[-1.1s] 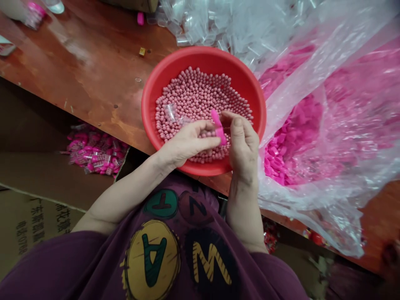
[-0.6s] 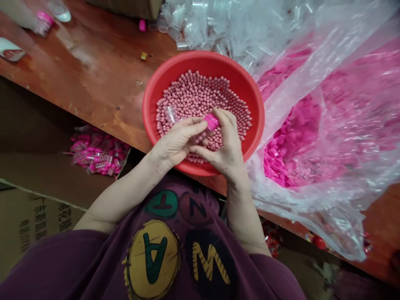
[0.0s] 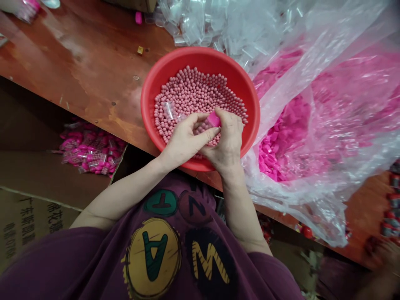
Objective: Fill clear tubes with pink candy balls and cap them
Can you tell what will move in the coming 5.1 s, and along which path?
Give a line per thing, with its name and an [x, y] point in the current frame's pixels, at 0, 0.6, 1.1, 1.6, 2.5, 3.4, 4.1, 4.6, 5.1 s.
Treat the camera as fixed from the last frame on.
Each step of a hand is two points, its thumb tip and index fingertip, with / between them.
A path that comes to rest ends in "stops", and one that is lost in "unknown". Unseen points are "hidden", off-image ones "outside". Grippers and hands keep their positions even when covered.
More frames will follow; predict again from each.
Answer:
clear plastic tube: [204, 127] [102, 102] hidden hidden hidden hidden hidden hidden hidden
pink flip-top cap: [213, 119] [116, 92] hidden hidden hidden hidden hidden hidden hidden
clear plastic tube: hidden [179, 136] [186, 129] [222, 129] [235, 134] [216, 131] [208, 127] [206, 129] [207, 138]
pink flip-top cap: hidden hidden hidden hidden [293, 149] [224, 121] [216, 124] [214, 126] [214, 129]
left hand: [229, 129]/[213, 119] [134, 101]/[129, 92] [142, 118]/[148, 112] [211, 130]/[218, 123] [234, 138]/[235, 136] [216, 136]/[224, 131] [215, 129]/[222, 127] [218, 126]/[218, 126] [225, 133]/[219, 133]
right hand: [195, 136]/[209, 108] [173, 136]/[175, 94] [182, 137]/[182, 122] [231, 121]/[219, 121] [285, 142]/[283, 141] [227, 124]/[224, 117] [222, 130]/[213, 119] [220, 136]/[220, 116] [197, 142]/[212, 121]

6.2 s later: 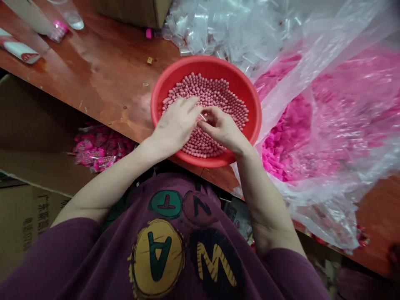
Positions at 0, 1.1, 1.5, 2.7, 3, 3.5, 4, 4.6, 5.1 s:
clear plastic tube: [202, 117] [239, 129] [220, 133] [211, 129] [215, 126] [210, 126] [206, 126] [208, 126] [203, 125]
pink flip-top cap: hidden hidden [289, 121] [232, 118] [227, 114] [217, 116] [214, 120] [217, 122] [211, 120]
left hand: [193, 117]/[201, 115] [240, 136]/[237, 131] [220, 131]/[227, 126] [215, 123]/[219, 123] [219, 125]/[221, 120] [219, 124]/[219, 124] [215, 124]/[217, 124] [222, 126]/[220, 125] [214, 121]/[215, 122]
right hand: [198, 121]/[196, 114] [263, 141]/[268, 134] [284, 126]/[285, 113] [237, 121]/[231, 115] [231, 119]/[228, 111] [224, 118]/[220, 115] [219, 127]/[214, 121] [221, 127]/[218, 122] [215, 130]/[210, 119]

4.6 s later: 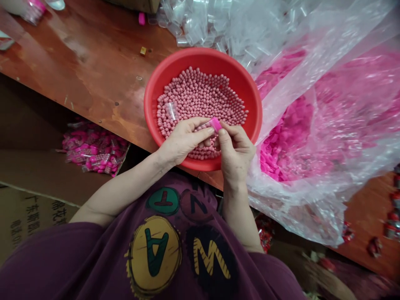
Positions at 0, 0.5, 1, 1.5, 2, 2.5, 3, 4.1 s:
left hand: [221, 129]/[219, 127] [213, 123]/[214, 124] [226, 130]/[220, 129] [224, 127]/[218, 126] [222, 130]/[218, 129] [216, 122]/[213, 127] [219, 123]/[215, 127] [212, 127]/[216, 132]
right hand: [220, 129]/[217, 123] [214, 132]/[209, 121] [226, 129]/[233, 115] [197, 134]/[216, 114] [195, 135]/[214, 118] [190, 140]/[220, 111] unknown

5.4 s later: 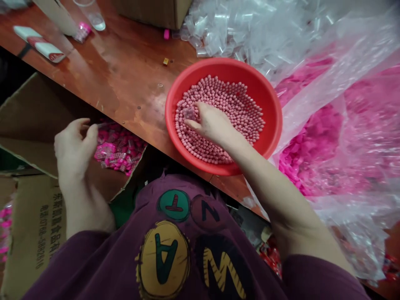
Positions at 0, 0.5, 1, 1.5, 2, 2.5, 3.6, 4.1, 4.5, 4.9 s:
clear plastic tube: [189, 113] [215, 133] [221, 122] [261, 149] [246, 142] [228, 140] [220, 137] [220, 135] [220, 137] [217, 138]
pink flip-top cap: hidden hidden hidden [282, 163] [320, 153] [238, 129] [227, 129] [230, 128] [227, 127] [221, 126]
left hand: [100, 127]/[92, 119] [203, 129]/[207, 129] [214, 124]/[211, 126] [245, 152]/[248, 151] [239, 137]/[245, 134] [229, 126]/[233, 132] [227, 127]/[229, 133] [232, 129]/[233, 129] [230, 130]/[228, 133] [237, 127]/[229, 133]
right hand: [187, 122]/[190, 112] [211, 138]/[210, 113] [269, 145]/[262, 129] [280, 161]/[274, 157] [308, 146]/[317, 150] [239, 135]/[242, 132] [231, 135]/[220, 131] [246, 127]/[254, 111] [214, 141]/[225, 121] [207, 141]/[217, 124]

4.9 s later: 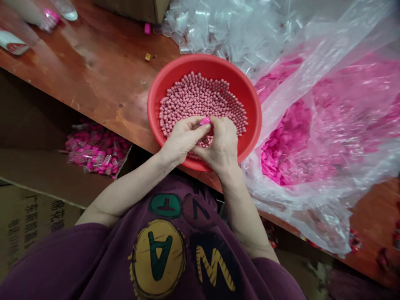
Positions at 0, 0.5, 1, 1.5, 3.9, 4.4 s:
left hand: [221, 122]/[213, 128] [92, 129]/[87, 135] [182, 55]/[194, 41] [199, 67]/[209, 58] [198, 67]/[198, 59] [177, 47]/[171, 43]
right hand: [193, 137]/[202, 119] [192, 136]/[189, 130] [194, 140]/[190, 135] [195, 143]/[191, 138] [193, 142]/[189, 140] [194, 137]/[191, 133]

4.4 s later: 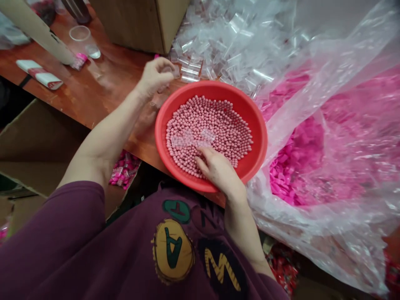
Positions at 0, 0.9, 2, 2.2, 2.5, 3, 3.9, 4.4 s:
clear plastic tube: [168, 72] [211, 135] [219, 126] [235, 139] [230, 141] [213, 152] [210, 154] [213, 152]
left hand: [180, 77]/[175, 73] [209, 142]/[209, 136] [212, 129]/[212, 129] [228, 144]/[230, 144] [231, 144]/[236, 142] [211, 152]/[223, 145] [208, 150]/[220, 150] [213, 150]/[224, 152]
right hand: [197, 155]/[195, 151] [227, 145]/[236, 129] [246, 154]/[245, 142] [258, 153]/[257, 142] [258, 152]/[260, 141] [218, 158]/[217, 150] [206, 164]/[216, 160] [204, 164]/[214, 156]

